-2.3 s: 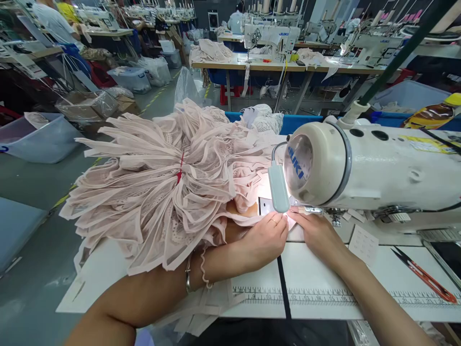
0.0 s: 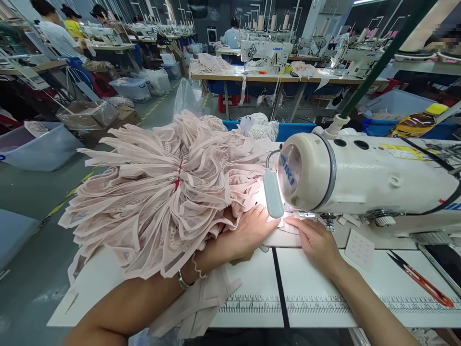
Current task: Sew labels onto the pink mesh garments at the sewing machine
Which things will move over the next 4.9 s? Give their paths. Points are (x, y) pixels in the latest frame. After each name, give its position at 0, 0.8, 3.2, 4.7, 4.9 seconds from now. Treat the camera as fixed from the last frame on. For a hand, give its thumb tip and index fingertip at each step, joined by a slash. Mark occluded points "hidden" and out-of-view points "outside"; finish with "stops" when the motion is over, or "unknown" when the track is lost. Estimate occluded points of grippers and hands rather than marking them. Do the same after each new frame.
left hand: (265, 227)/(273, 225) (258, 230)/(270, 236) (273, 218)/(272, 218) (273, 218)/(271, 217) unknown
right hand: (305, 228)/(286, 221) (301, 232)/(283, 233) (303, 228)/(289, 225) (297, 226)/(283, 214) (298, 226)/(283, 212)

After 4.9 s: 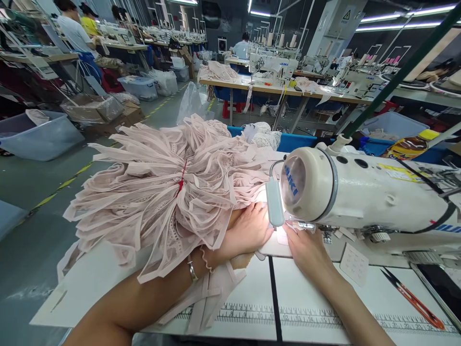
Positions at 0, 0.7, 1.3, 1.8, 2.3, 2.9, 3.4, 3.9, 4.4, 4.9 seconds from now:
orange thread snips: (413, 300) (413, 300) (413, 300) (413, 300) (413, 300) (413, 300) (402, 289) (333, 273) (341, 263) (299, 262)
pale square printed label: (354, 264) (354, 264) (354, 264) (357, 263) (306, 258) (295, 243) (303, 247) stops
pink mesh garment: (271, 226) (249, 201) hidden hidden hidden hidden hidden hidden hidden hidden
pink mesh garment: hidden hidden (245, 272) (259, 240) (264, 248) (265, 233) (267, 234) (278, 249) (278, 247) (279, 252)
right hand: (295, 236)/(281, 221) (301, 232)/(291, 226) (269, 273)/(265, 273) (361, 273)/(358, 266) (317, 268)/(305, 258) (302, 244)/(296, 248) (382, 277)/(381, 274) (317, 259)/(315, 251) (314, 243)/(311, 249) (296, 245)/(287, 252)

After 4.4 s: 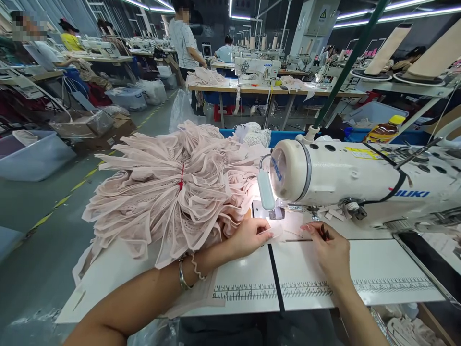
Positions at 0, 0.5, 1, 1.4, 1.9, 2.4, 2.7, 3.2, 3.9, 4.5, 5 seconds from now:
orange thread snips: (323, 233) (289, 237) (282, 239) (282, 238) (282, 239) (347, 254) (380, 261) stops
pale square printed label: (291, 225) (291, 225) (291, 225) (291, 225) (291, 225) (291, 225) (291, 225) (278, 224) (271, 222) (272, 221) (270, 217)
pink mesh garment: (274, 232) (275, 235) (274, 239) (274, 241) (274, 241) (273, 237) (261, 218) (260, 220) (258, 221) (258, 220) (265, 219)
left hand: (273, 234)/(266, 241) (282, 234)/(270, 239) (280, 235)/(272, 242) (279, 239)/(273, 244) (280, 239)/(273, 246) (269, 241)/(277, 243) (259, 232)/(265, 231) (261, 235)/(270, 231) (264, 235)/(277, 228) (267, 240)/(276, 227) (263, 230)/(268, 234)
right hand: (305, 223)/(303, 230) (289, 226)/(283, 235) (279, 234)/(279, 235) stops

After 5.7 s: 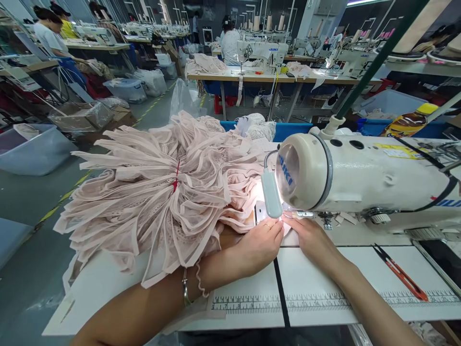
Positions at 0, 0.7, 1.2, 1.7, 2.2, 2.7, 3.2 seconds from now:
right hand: (303, 230)/(279, 215) (294, 224)/(278, 215) (295, 224)/(279, 217) (303, 231)/(279, 221) (302, 226)/(283, 223) (300, 228)/(285, 229) (299, 228)/(285, 230)

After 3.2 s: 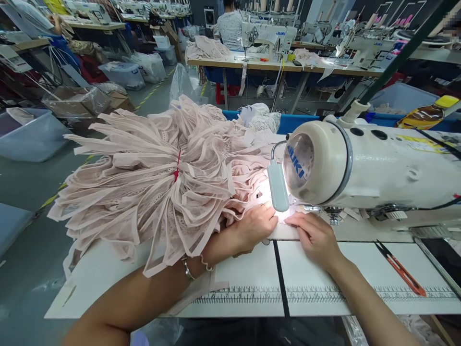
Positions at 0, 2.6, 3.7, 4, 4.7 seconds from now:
pink mesh garment: (271, 210) (271, 211) (274, 217) (272, 218) (267, 192)
right hand: (302, 222)/(288, 224) (303, 226)/(285, 224) (303, 226)/(282, 223) (303, 225)/(282, 217) (301, 222)/(283, 210)

